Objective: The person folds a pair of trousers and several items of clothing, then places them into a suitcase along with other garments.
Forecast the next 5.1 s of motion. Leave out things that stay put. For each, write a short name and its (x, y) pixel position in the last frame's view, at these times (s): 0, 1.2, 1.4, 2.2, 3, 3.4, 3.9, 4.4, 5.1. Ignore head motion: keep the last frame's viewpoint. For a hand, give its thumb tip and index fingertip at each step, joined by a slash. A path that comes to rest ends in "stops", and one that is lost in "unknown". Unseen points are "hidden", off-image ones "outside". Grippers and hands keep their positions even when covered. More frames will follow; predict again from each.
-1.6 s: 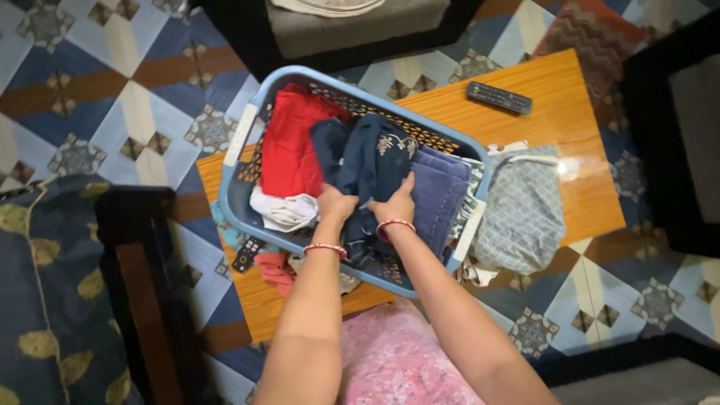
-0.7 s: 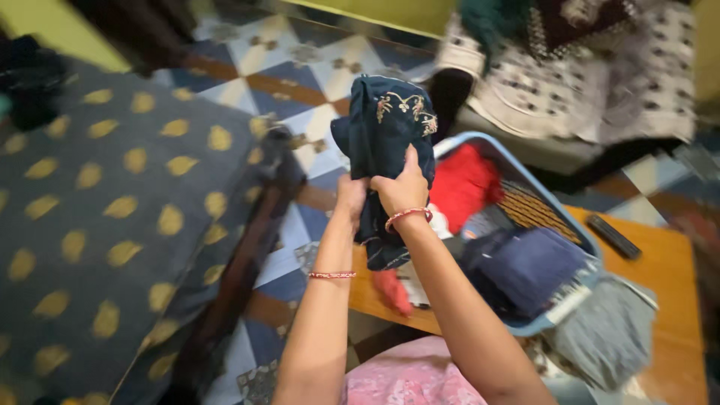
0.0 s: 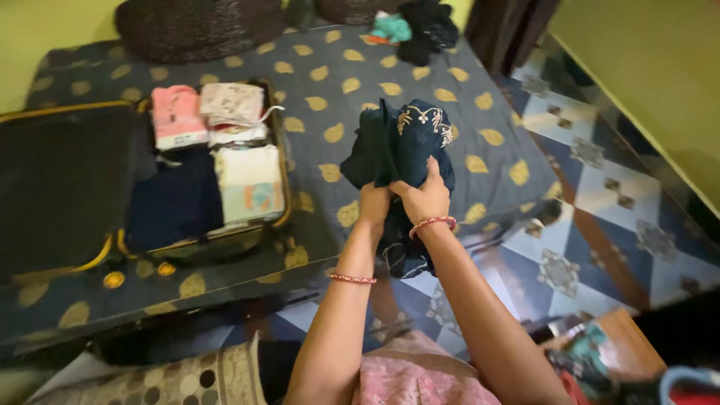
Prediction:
dark teal embroidered scarf: (416, 144) (350, 18) (337, 29) (335, 47) (377, 48) (380, 43) (385, 24) (377, 30) (381, 35)
dark teal garment with light stitching and trim: (396, 231) (322, 25) stops
left hand: (389, 174)/(399, 179) outside (321, 13)/(329, 6) (306, 16)/(305, 18) (377, 4)/outside outside outside (312, 40)/(304, 37) (298, 5)/outside
right hand: (394, 185)/(432, 157) (354, 27)/(346, 9) (340, 43)/(332, 19) (357, 10)/(360, 2) outside outside outside outside outside

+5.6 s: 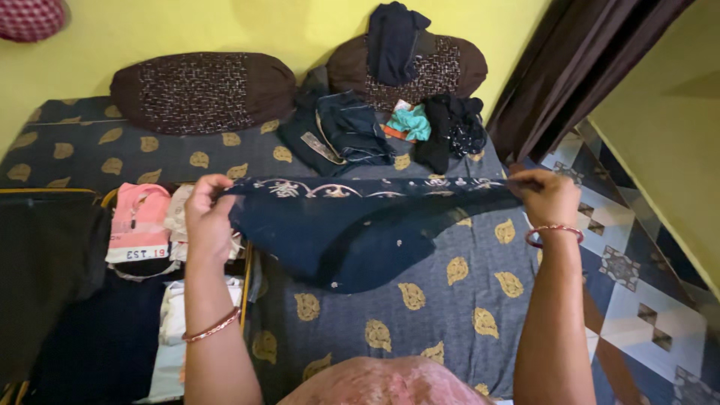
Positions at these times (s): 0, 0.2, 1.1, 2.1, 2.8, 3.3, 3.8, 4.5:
dark teal embroidered scarf: (360, 228) (360, 231) (377, 234) (382, 240) (381, 231) (390, 239) (374, 245) (403, 136)
left hand: (235, 193)/(230, 183) (235, 207)/(231, 190) (258, 198)/(260, 197) (277, 225)/(278, 215) (321, 168)/(325, 172) (370, 193)/(369, 199) (397, 220)/(388, 208) (271, 77)/(272, 45)
right hand: (517, 187)/(518, 176) (521, 172)/(522, 168) (555, 156)/(549, 154) (507, 164)/(507, 165) (463, 193)/(463, 181) (488, 138)/(472, 150) (404, 186)/(405, 184) (581, 27)/(574, 32)

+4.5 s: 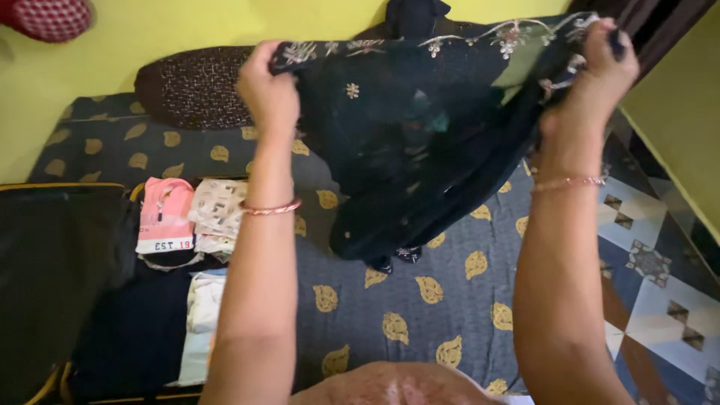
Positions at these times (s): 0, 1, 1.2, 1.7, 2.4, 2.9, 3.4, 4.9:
dark teal embroidered scarf: (416, 135) (412, 180) (409, 156) (413, 187) (407, 173) (404, 186) (413, 190) (398, 165)
left hand: (283, 78)/(284, 46) (366, 157)/(362, 152) (291, 143)/(291, 131) (249, 123)/(241, 113) (362, 115)/(359, 105) (262, 136)/(267, 111) (426, 120)/(422, 87) (291, 67)/(287, 52)
right hand: (601, 20)/(594, 26) (489, 61)/(486, 63) (540, 46)/(538, 46) (638, 69)/(624, 77) (461, 79)/(463, 77) (534, 137)/(532, 114) (451, 57)/(435, 77) (460, 124)/(463, 117)

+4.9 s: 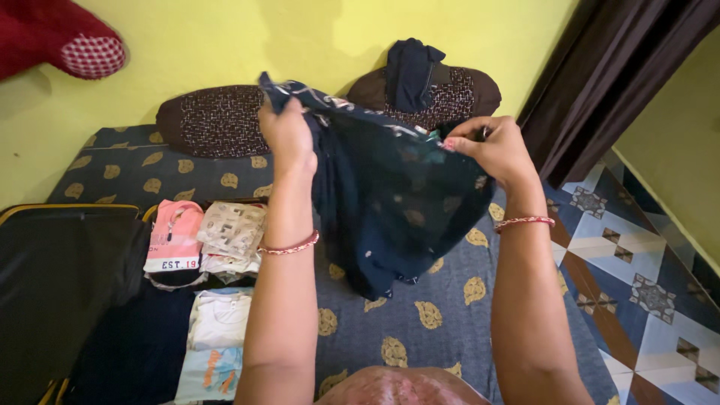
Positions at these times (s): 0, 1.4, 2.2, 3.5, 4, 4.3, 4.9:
dark teal embroidered scarf: (394, 186) (412, 252) (393, 252) (390, 255) (389, 257) stops
left hand: (294, 100)/(291, 87) (399, 158)/(399, 145) (390, 154)/(396, 156) (387, 152)/(395, 154) (391, 153)/(398, 150) (394, 155)/(398, 149) (400, 184)/(405, 169)
right hand: (451, 147)/(453, 140) (483, 162)/(478, 160) (423, 159)/(420, 163) (408, 176)/(413, 155) (405, 182)/(408, 174) (404, 186)/(404, 178) (414, 188)/(413, 174)

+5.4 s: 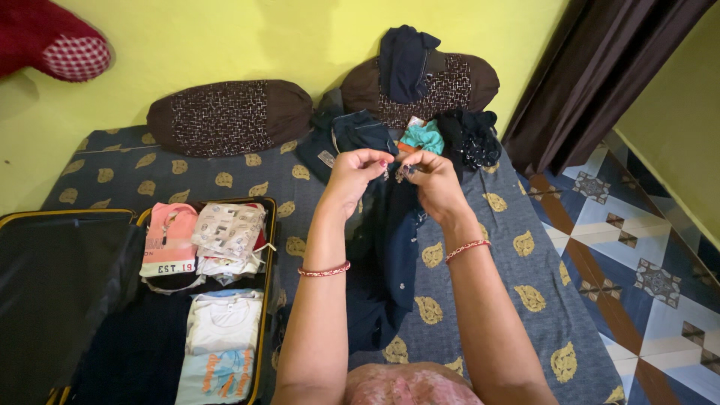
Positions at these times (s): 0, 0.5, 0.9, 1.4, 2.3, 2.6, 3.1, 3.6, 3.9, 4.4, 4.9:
dark teal embroidered scarf: (382, 256) (383, 258) (381, 265) (372, 264) (362, 267) (356, 268) (357, 266) (359, 266) (357, 268) (353, 263) (352, 264)
left hand: (387, 163)/(392, 159) (390, 158)/(396, 154) (396, 179)/(398, 157) (354, 165)/(367, 155) (321, 178)/(322, 172) (308, 179)/(294, 179) (312, 181)/(302, 181) (341, 191)/(348, 186) (330, 188)/(324, 187) (302, 176)/(292, 177) (292, 177)/(283, 172)
right hand: (404, 172)/(405, 165) (393, 169)/(398, 168) (392, 166)/(395, 166) (384, 206)/(389, 198) (380, 247)/(385, 237) (374, 268)/(379, 259) (373, 205)/(363, 196) (355, 189)/(354, 181) (363, 199)/(361, 192) (384, 198)/(382, 194) (375, 241)/(371, 228)

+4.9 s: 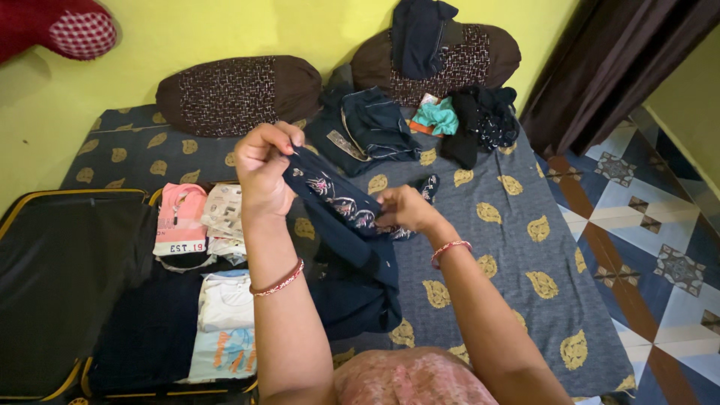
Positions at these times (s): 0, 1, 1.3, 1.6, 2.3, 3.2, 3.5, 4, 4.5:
dark teal embroidered scarf: (356, 247) (362, 254) (359, 253) (357, 251) (353, 250) (325, 209) (315, 201) (319, 176) (382, 95)
left hand: (295, 159)/(285, 153) (361, 181)/(362, 173) (351, 179)/(356, 170) (340, 175)/(348, 164) (347, 186)/(333, 153) (303, 74)/(290, 68) (267, 67)/(251, 61) (234, 62)/(227, 53) outside
right hand: (379, 224)/(375, 211) (373, 199)/(369, 187) (372, 215)/(361, 199) (378, 220)/(370, 202) (376, 178)/(385, 185) (399, 221)/(407, 207) (415, 209)/(424, 199) (486, 133)/(494, 125) outside

